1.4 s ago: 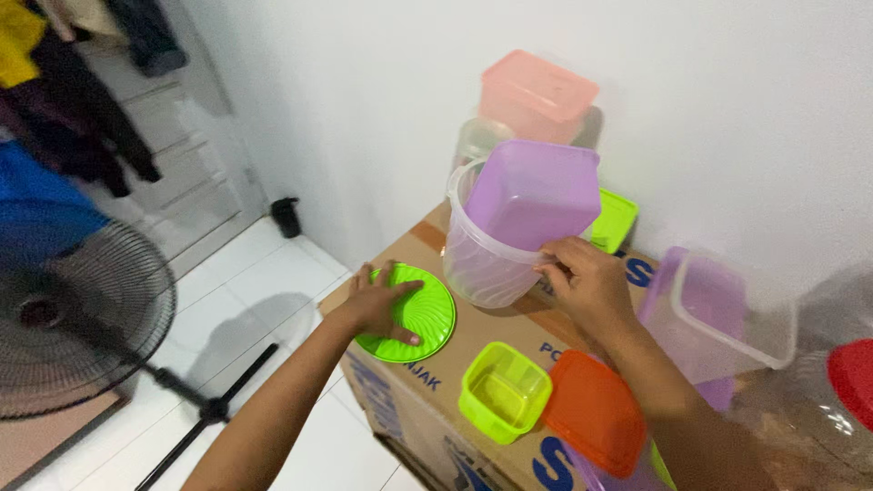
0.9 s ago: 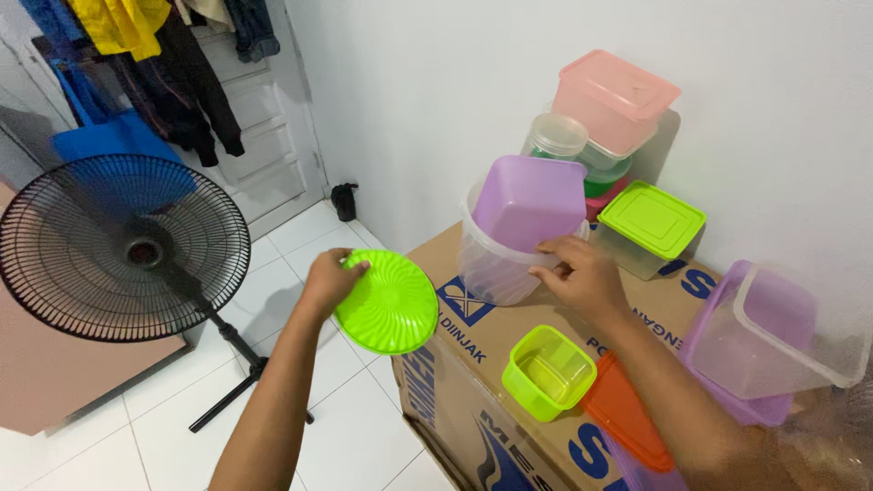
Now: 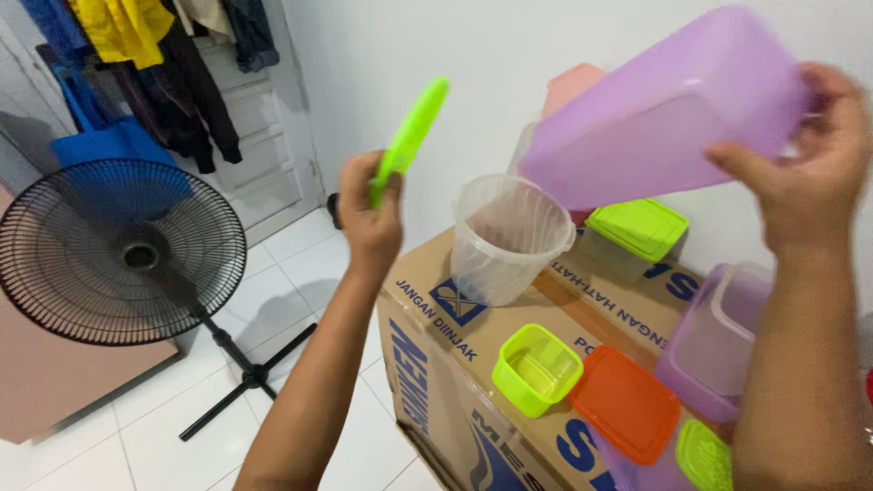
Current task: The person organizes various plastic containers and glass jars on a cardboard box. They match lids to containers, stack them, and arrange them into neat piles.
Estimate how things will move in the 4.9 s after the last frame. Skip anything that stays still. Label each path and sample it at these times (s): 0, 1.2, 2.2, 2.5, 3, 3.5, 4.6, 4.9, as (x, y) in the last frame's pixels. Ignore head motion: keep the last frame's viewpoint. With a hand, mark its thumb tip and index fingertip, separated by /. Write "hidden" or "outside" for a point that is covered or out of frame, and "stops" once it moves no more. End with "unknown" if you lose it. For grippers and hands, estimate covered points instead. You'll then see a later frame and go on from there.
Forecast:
round green lid: (409, 139) (514, 213) (506, 232) (507, 253) (506, 232) (484, 179) (592, 160) (631, 154)
clear round ribbed container: (505, 243) (505, 243) (499, 270) (506, 281) (507, 260) (487, 210) (591, 193) (630, 188)
long purple container: (666, 116) (602, 316) (606, 327) stops
clear box with green lid: (636, 232) (636, 232) (636, 232) (636, 232) (636, 232) (636, 232) (654, 230) (753, 154)
left hand: (398, 174)/(391, 160) (525, 260)/(523, 242) (474, 184)/(467, 195) (493, 190)/(486, 194) (458, 211)/(447, 231) (433, 196)/(424, 223) (527, 169)/(519, 192) (562, 165)/(560, 182)
right hand: (706, 158)/(790, 84) (638, 372)/(642, 350) (558, 199)/(554, 225) (535, 184)/(542, 221) (556, 182)/(557, 220) (507, 204)/(523, 218) (647, 251)/(648, 257) (743, 197)/(745, 210)

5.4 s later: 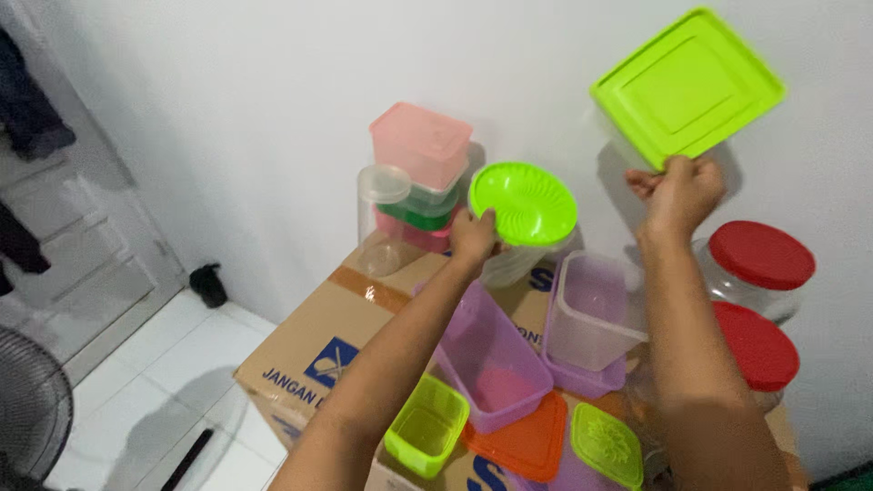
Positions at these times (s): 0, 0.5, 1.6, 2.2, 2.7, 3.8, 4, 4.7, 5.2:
round green lid: (522, 203) (485, 223) (499, 229) stops
clear round ribbed container: (516, 248) (492, 259) stops
clear box with green lid: (685, 95) (538, 176) (500, 185) stops
small lime green container: (427, 426) (427, 426) (427, 426) (412, 424) (390, 403) (494, 437) (525, 435) (564, 395) (493, 337)
small lime green lid: (607, 445) (607, 445) (607, 445) (572, 452) (583, 458) (531, 439) (550, 416) (572, 361) (508, 307)
left hand: (492, 208)/(484, 219) (467, 225)/(473, 239) (450, 338)/(441, 318) outside/(394, 380) (411, 454)/(335, 385) (499, 488)/(509, 373) (519, 447)/(512, 371) (570, 404)/(534, 346) (502, 375)/(481, 303)
right hand: (676, 158)/(677, 159) (579, 187)/(573, 196) (522, 323)/(527, 325) (559, 488)/(556, 413) outside/(580, 424) outside/(515, 403) (578, 487)/(551, 378) (588, 448)/(609, 357) (548, 347)/(521, 284)

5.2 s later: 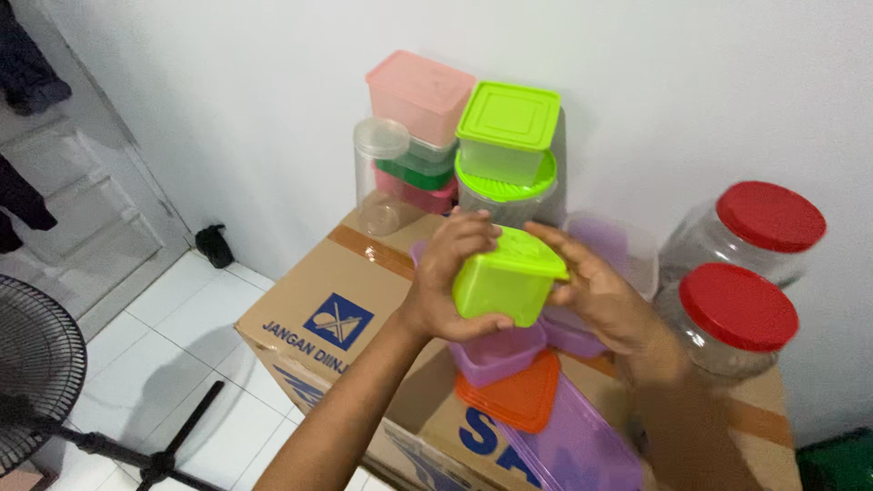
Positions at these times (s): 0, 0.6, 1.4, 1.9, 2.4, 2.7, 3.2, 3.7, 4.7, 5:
long purple container: (484, 334) (484, 334) (484, 334) (484, 334) (469, 307) (417, 299) (394, 311) stops
small lime green container: (502, 284) (494, 93) (420, 63) stops
small lime green lid: (518, 251) (499, 68) (420, 39) stops
orange square lid: (513, 390) (513, 390) (513, 390) (513, 390) (513, 390) (513, 390) (499, 379) (553, 341) (618, 258) (611, 245)
clear square container: (611, 255) (611, 255) (611, 255) (611, 255) (611, 255) (611, 255) (611, 255) (611, 255) (611, 255) (605, 288)
left hand: (511, 319)/(491, 246) (430, 194)/(402, 136) (368, 184)/(341, 140) (420, 269)/(423, 229) (443, 353)/(448, 341) (406, 349)/(408, 335) (382, 366)/(397, 344) (510, 333)/(496, 311) (574, 242)/(563, 245) (563, 230)/(561, 240)
right hand: (559, 290)/(532, 230) (493, 113)/(521, 56) (416, 83)/(452, 16) (478, 163)/(496, 129) (562, 402)/(571, 382) (538, 468)/(554, 380) (505, 440)/(511, 347) (565, 411)/(572, 305) (626, 305)/(621, 227) (654, 218)/(684, 193)

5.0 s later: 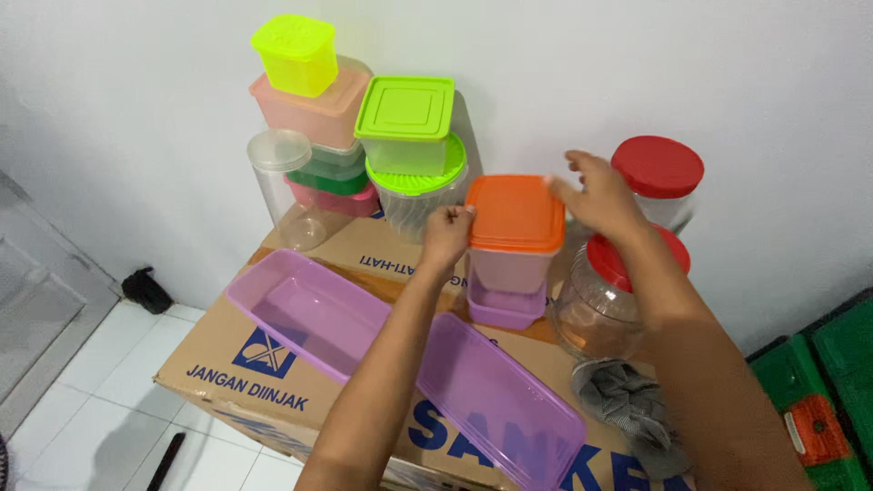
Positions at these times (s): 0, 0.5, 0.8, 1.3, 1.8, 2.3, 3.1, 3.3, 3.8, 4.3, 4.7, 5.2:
long purple container: (311, 314) (311, 314) (311, 314) (311, 314) (311, 314) (311, 314) (317, 335) (322, 333) (308, 330) stops
orange square lid: (514, 213) (487, 242) (435, 237) (455, 226) (419, 216) (341, 206) (337, 198) stops
clear square container: (511, 255) (487, 272) (434, 267) (451, 259) (417, 252) (341, 242) (341, 239) stops
long purple lid: (496, 401) (496, 401) (496, 401) (496, 401) (496, 401) (496, 401) (496, 401) (496, 401) (496, 401) (483, 386) (497, 378) (472, 318)
left hand: (471, 206)/(473, 216) (441, 203)/(426, 222) (374, 205)/(368, 237) (423, 258)/(399, 289) (368, 226)/(367, 246) (290, 255)/(285, 256) (261, 332)/(239, 313) (269, 335)/(244, 317) (302, 340)/(287, 323) (458, 376)/(450, 359) (469, 368)/(424, 331) (449, 298)/(403, 256)
right hand: (543, 180)/(569, 152) (526, 173)/(548, 202) (482, 208)/(494, 234) (512, 221)/(506, 258) (459, 229)/(448, 245) (374, 209)/(372, 226) (366, 205)/(367, 222) (367, 202)/(373, 226) (457, 362)/(468, 331) (484, 435)/(474, 345) (509, 416)/(496, 330) (504, 361)/(516, 301)

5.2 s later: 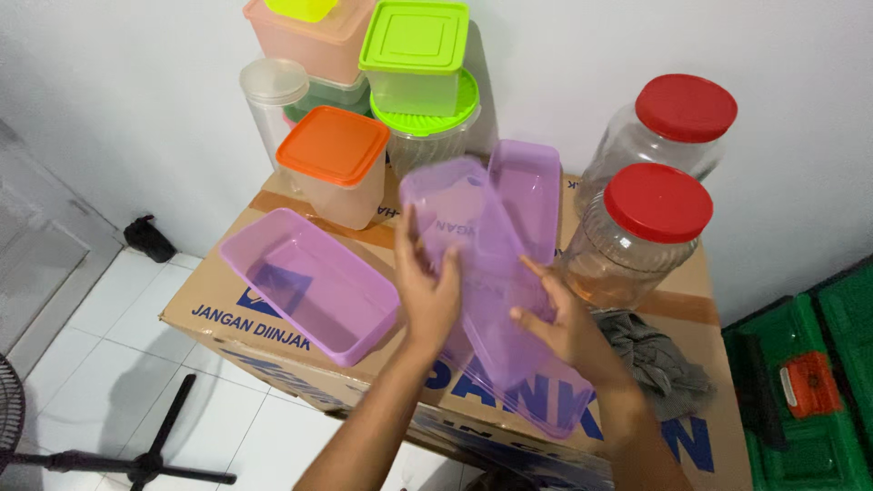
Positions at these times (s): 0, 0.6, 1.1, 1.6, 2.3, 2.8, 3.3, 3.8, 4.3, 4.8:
long purple container: (525, 199) (517, 217) (522, 220) (521, 216) (519, 249) (521, 259) (522, 243) (512, 212) (528, 195) (512, 165)
long purple lid: (480, 270) (517, 206) (523, 210) (520, 209) (519, 243) (521, 254) (522, 239) (512, 206) (528, 189) (513, 159)
left hand: (456, 251)/(408, 206) (491, 202)/(481, 188) (498, 202)/(488, 204) (496, 216)/(475, 194) (481, 257)/(477, 227) (490, 136)/(501, 148) (474, 132)/(482, 154) (471, 133)/(458, 131) (488, 223)/(473, 211) (476, 204)/(453, 189)
right hand: (511, 315)/(525, 256) (519, 248)/(558, 216) (531, 251)/(569, 222) (550, 266)/(565, 239) (593, 167)/(568, 174) (574, 142)/(549, 150) (571, 162)/(554, 168) (557, 206)/(539, 218) (573, 193)/(553, 203) (565, 219)/(543, 221)

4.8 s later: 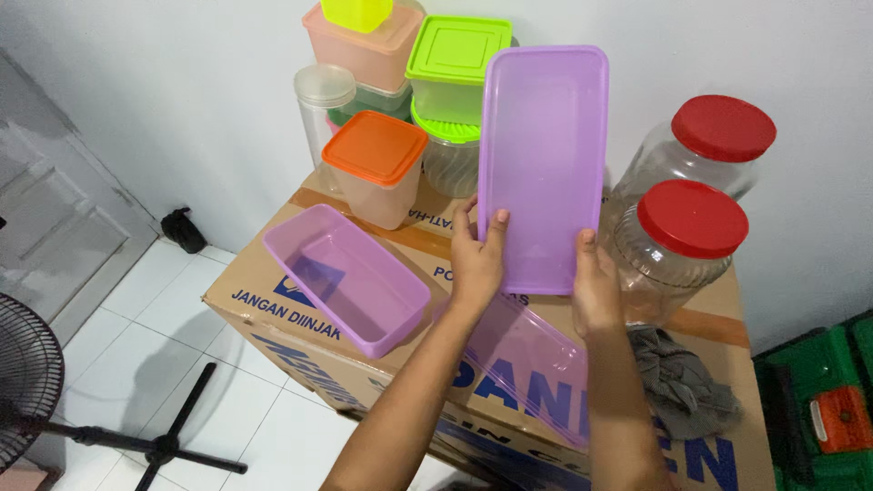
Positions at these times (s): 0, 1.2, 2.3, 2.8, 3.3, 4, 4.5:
long purple container: (542, 176) (532, 193) (519, 267) (544, 292) (539, 243) (536, 258) (512, 251)
long purple lid: (542, 170) (532, 188) (520, 261) (542, 287) (540, 237) (537, 242) (512, 231)
left hand: (504, 211)/(481, 196) (529, 246)/(508, 225) (431, 184)/(467, 196) (468, 194)/(499, 198) (505, 239)/(506, 252) (482, 225)/(446, 219) (455, 225)/(446, 225)
right hand: (591, 231)/(568, 233) (634, 258)/(603, 244) (573, 235)/(548, 245) (563, 162)/(549, 177) (569, 210)/(575, 193) (582, 276)/(568, 279) (610, 256)/(592, 253)

